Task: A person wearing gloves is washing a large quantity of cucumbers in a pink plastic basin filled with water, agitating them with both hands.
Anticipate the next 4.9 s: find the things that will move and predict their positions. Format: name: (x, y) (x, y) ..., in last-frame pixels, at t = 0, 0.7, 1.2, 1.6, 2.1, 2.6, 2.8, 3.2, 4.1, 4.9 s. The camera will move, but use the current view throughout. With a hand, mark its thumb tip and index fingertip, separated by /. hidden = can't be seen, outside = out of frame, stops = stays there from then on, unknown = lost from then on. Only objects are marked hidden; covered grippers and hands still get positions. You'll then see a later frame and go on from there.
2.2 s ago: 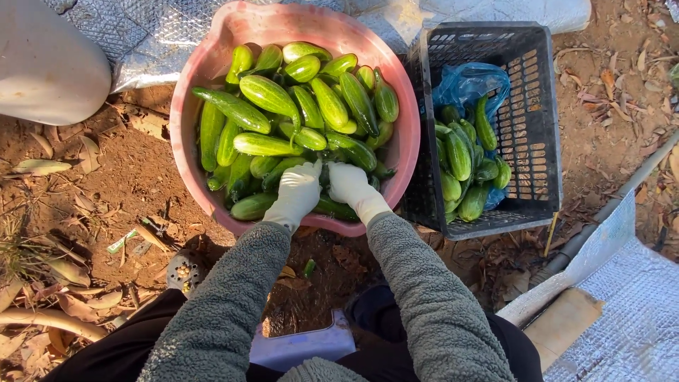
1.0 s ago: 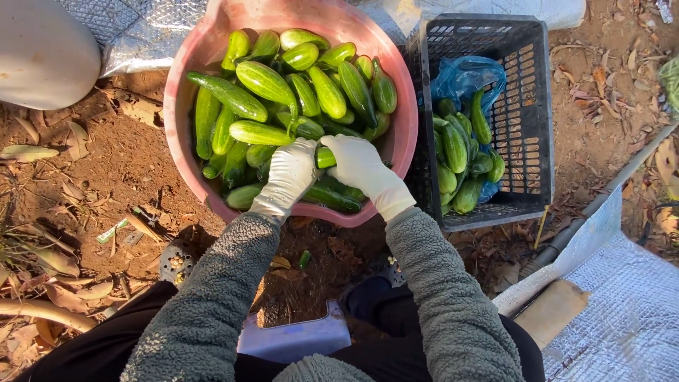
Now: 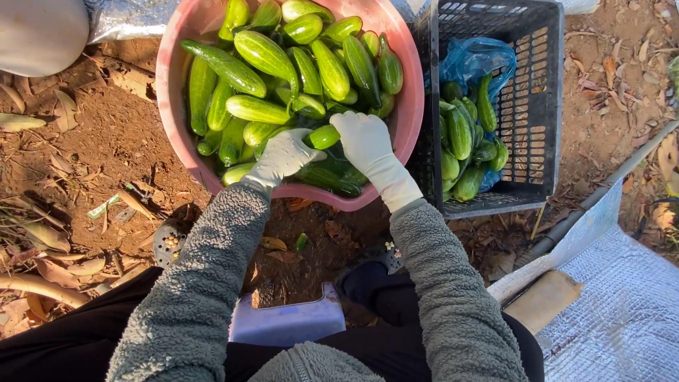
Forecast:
short green cucumber: (324, 137) (328, 138) (324, 150) (327, 126) (339, 126) (319, 148) (319, 148) (324, 132) (325, 140) (318, 139)
left hand: (324, 150)/(314, 135) (315, 144)/(311, 119) (316, 160)/(314, 142) (330, 144)/(323, 125) (327, 109)/(322, 119) (325, 145)/(308, 137) (322, 161)/(312, 137) (334, 150)/(318, 135) (323, 147)/(320, 134) (333, 158)/(318, 139)
right hand: (345, 138)/(338, 128) (324, 146)/(330, 129) (331, 158)/(330, 145) (345, 124)/(339, 121) (335, 146)/(349, 145) (328, 159)/(330, 150) (332, 157)/(331, 148) (340, 131)/(343, 130) (327, 159)/(318, 117) (321, 153)/(319, 130)

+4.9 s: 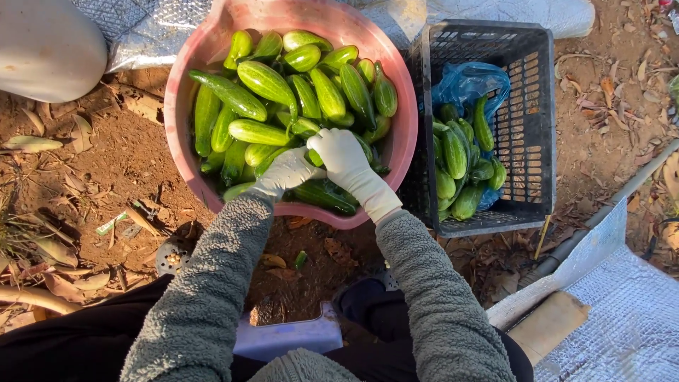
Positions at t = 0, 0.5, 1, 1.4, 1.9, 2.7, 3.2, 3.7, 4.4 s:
short green cucumber: (315, 156) (327, 148) (319, 160) (319, 171) (318, 137) (315, 166) (318, 171) (359, 125) (482, 154)
left hand: (330, 174)/(316, 156) (312, 135)/(309, 142) (316, 168)/(306, 148) (316, 153)/(312, 166) (321, 154)/(315, 134) (314, 173)/(301, 152) (318, 176)/(312, 167) (312, 169)/(306, 158) (313, 189)/(309, 170)
right hand: (318, 169)/(316, 148) (334, 165)/(341, 177) (324, 174)/(325, 158) (330, 174)/(330, 169) (334, 141)/(337, 136) (314, 181)/(317, 165) (327, 179)/(325, 170) (364, 140)/(366, 118) (469, 149)/(497, 143)

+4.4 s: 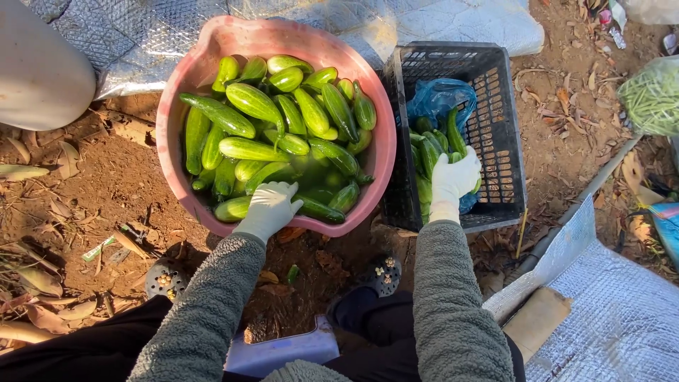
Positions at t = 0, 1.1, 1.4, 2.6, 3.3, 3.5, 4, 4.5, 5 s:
short green cucumber: (456, 161) (462, 184) stops
curved dark green cucumber: (336, 156) (318, 160) (313, 171) (317, 180) (320, 180) (316, 180) (317, 180) (310, 172) (314, 182)
left hand: (302, 201)/(297, 184) (318, 179)/(306, 168) (306, 187)/(295, 167) (313, 187)/(309, 182) (306, 181)/(307, 179) (309, 183)/(308, 178) (312, 187)/(311, 164) (311, 177)/(304, 165) (315, 193)/(315, 167)
right hand: (444, 157)/(468, 149) (313, 174)/(321, 165) (317, 182)/(318, 174) (326, 185)/(331, 185) (324, 184)/(320, 174) (324, 187)/(326, 186) (325, 184)/(331, 190) (328, 167)/(322, 162) (328, 184)/(327, 180)

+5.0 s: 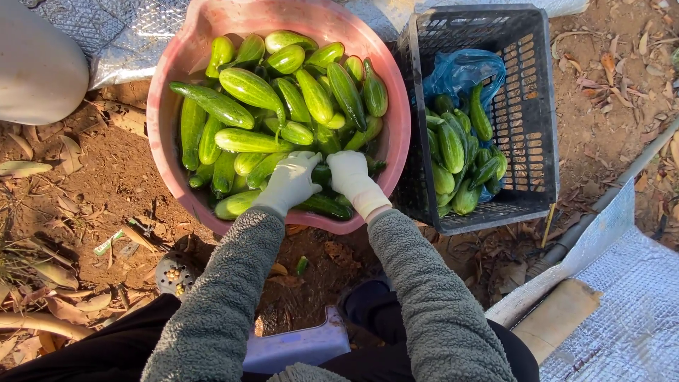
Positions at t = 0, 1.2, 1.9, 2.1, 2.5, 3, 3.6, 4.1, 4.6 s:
curved dark green cucumber: (321, 173) (317, 161) (321, 167) (324, 168) (323, 170) (330, 157) (326, 168) (322, 171) (322, 154)
left hand: (322, 185)/(322, 157) (313, 156)/(303, 154) (322, 179)/(302, 152) (319, 180)/(303, 150) (315, 182)/(306, 152) (325, 148)/(317, 148) (322, 152)/(318, 151) (322, 183)/(315, 163) (327, 173)/(311, 155)
right hand: (336, 175)/(335, 171) (333, 163)/(331, 153) (335, 172)/(341, 173) (336, 174)/(336, 163) (331, 181)/(342, 176) (324, 179)/(341, 177) (336, 176)/(339, 169) (335, 178)/(337, 176) (335, 151)/(329, 142)

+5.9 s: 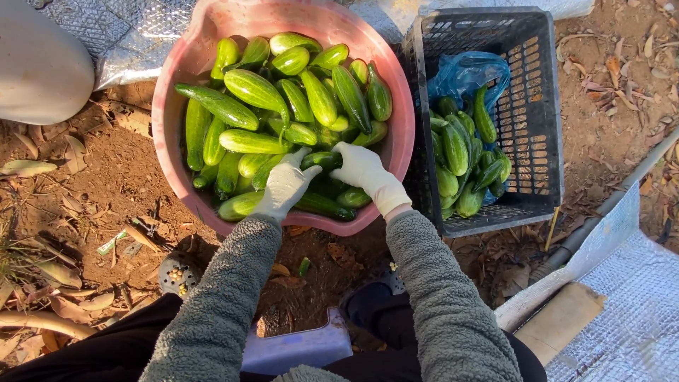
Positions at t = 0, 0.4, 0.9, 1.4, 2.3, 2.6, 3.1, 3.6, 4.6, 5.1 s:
curved dark green cucumber: (321, 160) (320, 171) (318, 145) (326, 156) (323, 175) (311, 148) (346, 122) (320, 154) (315, 127) (329, 137)
left hand: (322, 164)/(309, 149) (319, 184)/(307, 155) (332, 172)/(309, 145) (316, 166)/(316, 142) (323, 191)/(314, 168) (313, 146)/(318, 159) (317, 98)/(332, 87) (320, 161)/(308, 133) (324, 154)/(311, 132) (308, 121)/(327, 105)
right hand: (332, 173)/(334, 151) (335, 179)/(337, 172) (342, 136)/(326, 122) (338, 166)/(345, 155) (336, 183)/(332, 174) (331, 112)/(325, 113) (342, 139)/(368, 140) (327, 167)/(332, 149) (341, 128)/(340, 118) (319, 164)/(340, 162)

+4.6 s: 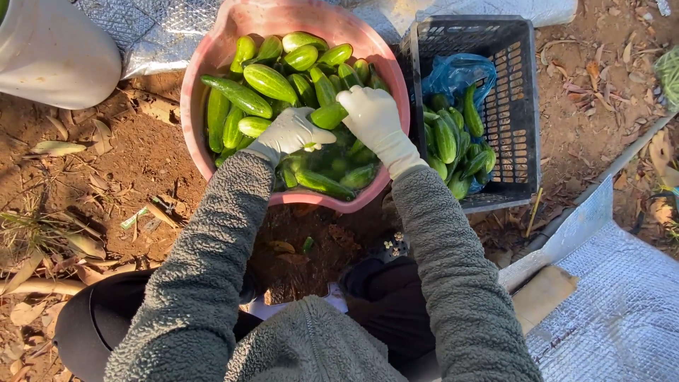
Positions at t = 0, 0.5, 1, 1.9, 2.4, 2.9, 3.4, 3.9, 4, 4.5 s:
curved dark green cucumber: (329, 116) (343, 122) (322, 130) (330, 142) (343, 119) (329, 145) (328, 156) (333, 127) (333, 116) (329, 142)
left hand: (336, 138)/(323, 121) (325, 109)/(342, 96) (321, 124)/(327, 138) (331, 155)/(319, 138) (338, 132)/(334, 104) (328, 155)/(320, 136) (314, 149)/(317, 147) (338, 133)/(338, 142) (331, 125)/(322, 118) (330, 157)/(317, 117)
right hand: (350, 117)/(350, 108) (336, 143)/(352, 142) (341, 131)/(339, 118) (342, 150)/(346, 146) (347, 129)/(359, 118) (343, 150)/(340, 139) (339, 156)/(338, 156) (347, 122)/(346, 115) (346, 121)/(355, 112) (341, 148)/(335, 140)

